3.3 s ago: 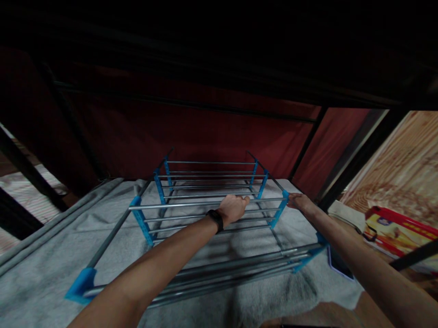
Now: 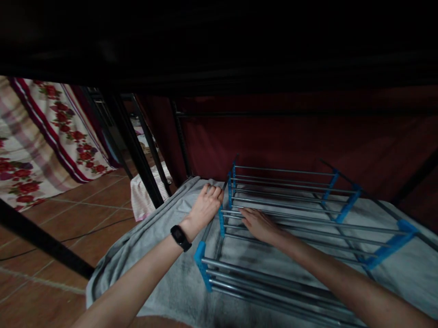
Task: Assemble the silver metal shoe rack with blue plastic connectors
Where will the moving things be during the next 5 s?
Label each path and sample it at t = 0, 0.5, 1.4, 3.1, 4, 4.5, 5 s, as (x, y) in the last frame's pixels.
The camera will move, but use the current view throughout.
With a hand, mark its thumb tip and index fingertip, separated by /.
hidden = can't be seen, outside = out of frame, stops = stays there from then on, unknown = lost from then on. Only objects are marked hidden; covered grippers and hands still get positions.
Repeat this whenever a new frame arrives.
silver shoe rack with blue connectors: (294, 239) (291, 234) (287, 230) (285, 229) (283, 230) (281, 229) (287, 231)
silver metal rod: (305, 221) (303, 220) (302, 217) (300, 215) (298, 216) (298, 216) (291, 212)
left hand: (217, 199)/(223, 194) (216, 197)/(221, 196) (225, 212)/(227, 205) (227, 208)/(228, 208) (224, 208)/(225, 209) stops
right hand: (243, 220)/(237, 211) (228, 214)/(223, 210) (225, 210)/(224, 209) (225, 207)/(225, 208) (225, 208)/(226, 211) (223, 208)/(226, 211) (228, 207)/(230, 204)

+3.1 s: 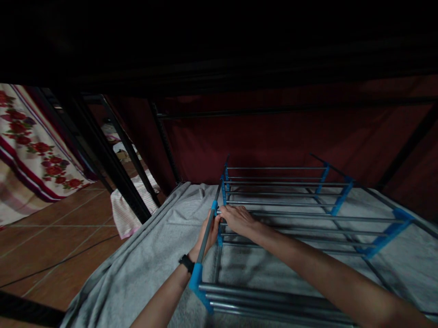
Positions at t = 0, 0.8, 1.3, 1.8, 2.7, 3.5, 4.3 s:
silver metal rod: (301, 215) (299, 217) (299, 216) (292, 213) (286, 213) (295, 213) (295, 213)
left hand: (223, 216)/(224, 216) (219, 216)/(221, 217) (220, 216)/(221, 217) (223, 218)/(220, 214) (219, 200)/(219, 202) (218, 208)/(211, 202) (219, 206)/(221, 205)
right hand: (221, 215)/(222, 216) (221, 216)/(223, 219) (219, 216)/(222, 219) (225, 215)/(226, 212) (252, 213)/(258, 216) outside/(418, 218) (422, 222)/(403, 220)

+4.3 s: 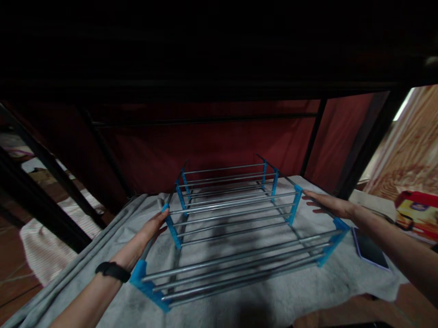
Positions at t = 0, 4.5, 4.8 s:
right hand: (306, 191)/(301, 193) (319, 259)/(318, 257) (319, 259)/(319, 258)

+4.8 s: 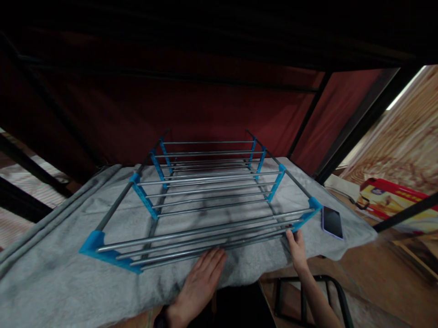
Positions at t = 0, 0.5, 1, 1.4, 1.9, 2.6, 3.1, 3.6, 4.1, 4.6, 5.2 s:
left hand: (211, 273)/(226, 260) (240, 246)/(249, 236) (245, 246)/(250, 240) (244, 247)/(249, 239) (244, 247)/(249, 241) (248, 245)/(249, 241) (244, 245)/(248, 242) (246, 243)/(249, 242) (251, 245)/(249, 245) (251, 245)/(250, 244) (232, 249)/(237, 239)

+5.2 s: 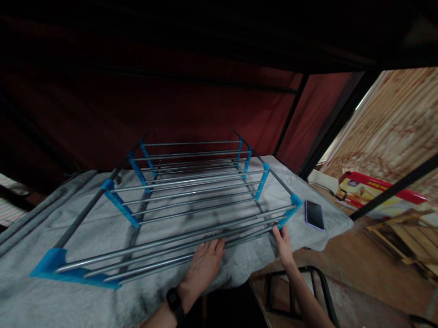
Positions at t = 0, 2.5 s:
left hand: (219, 252)/(224, 241) (121, 284)/(119, 289)

